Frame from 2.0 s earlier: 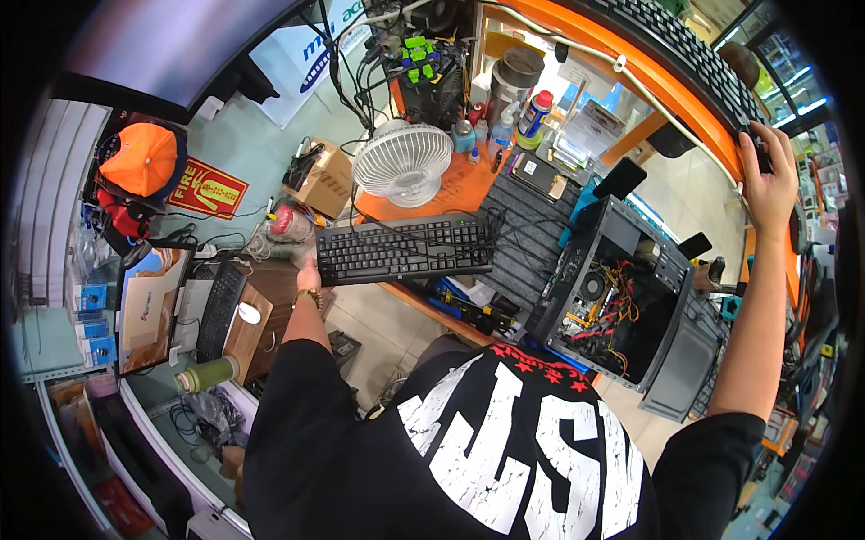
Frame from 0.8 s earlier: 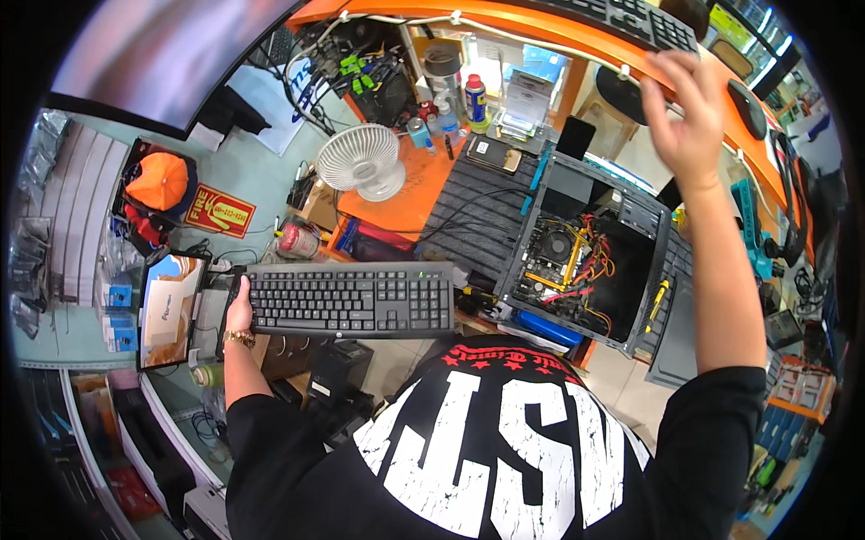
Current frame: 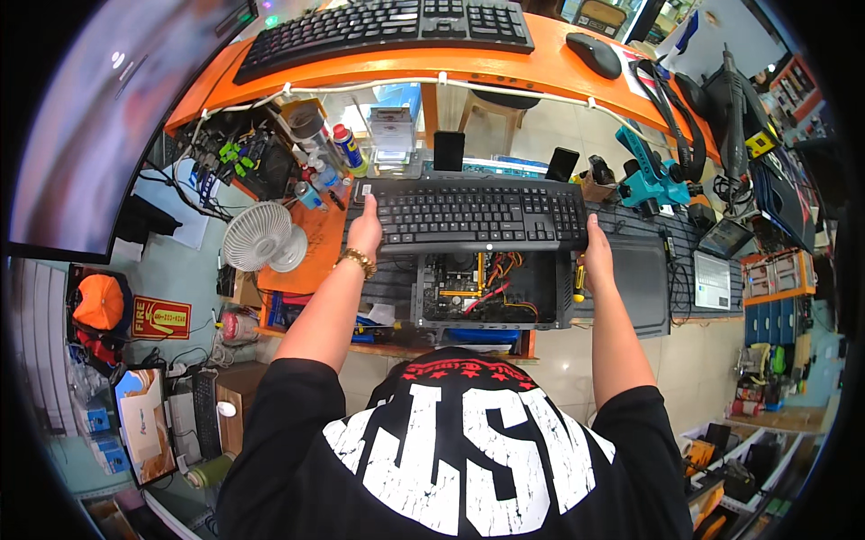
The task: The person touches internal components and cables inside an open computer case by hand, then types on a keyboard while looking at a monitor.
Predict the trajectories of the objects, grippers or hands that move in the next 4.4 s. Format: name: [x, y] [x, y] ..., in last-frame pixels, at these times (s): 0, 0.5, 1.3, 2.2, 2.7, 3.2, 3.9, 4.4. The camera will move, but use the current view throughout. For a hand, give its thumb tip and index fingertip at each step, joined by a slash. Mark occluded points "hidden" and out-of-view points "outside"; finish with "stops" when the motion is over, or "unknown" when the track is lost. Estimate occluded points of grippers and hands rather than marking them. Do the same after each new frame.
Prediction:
left hand: [363, 195]/[376, 225] [402, 202]/[392, 205] [445, 254]/[433, 205] [440, 253]/[435, 205] [436, 251]/[434, 201] stops
right hand: [592, 214]/[575, 223] [567, 230]/[587, 225] [522, 250]/[530, 217] [517, 249]/[526, 216] stops

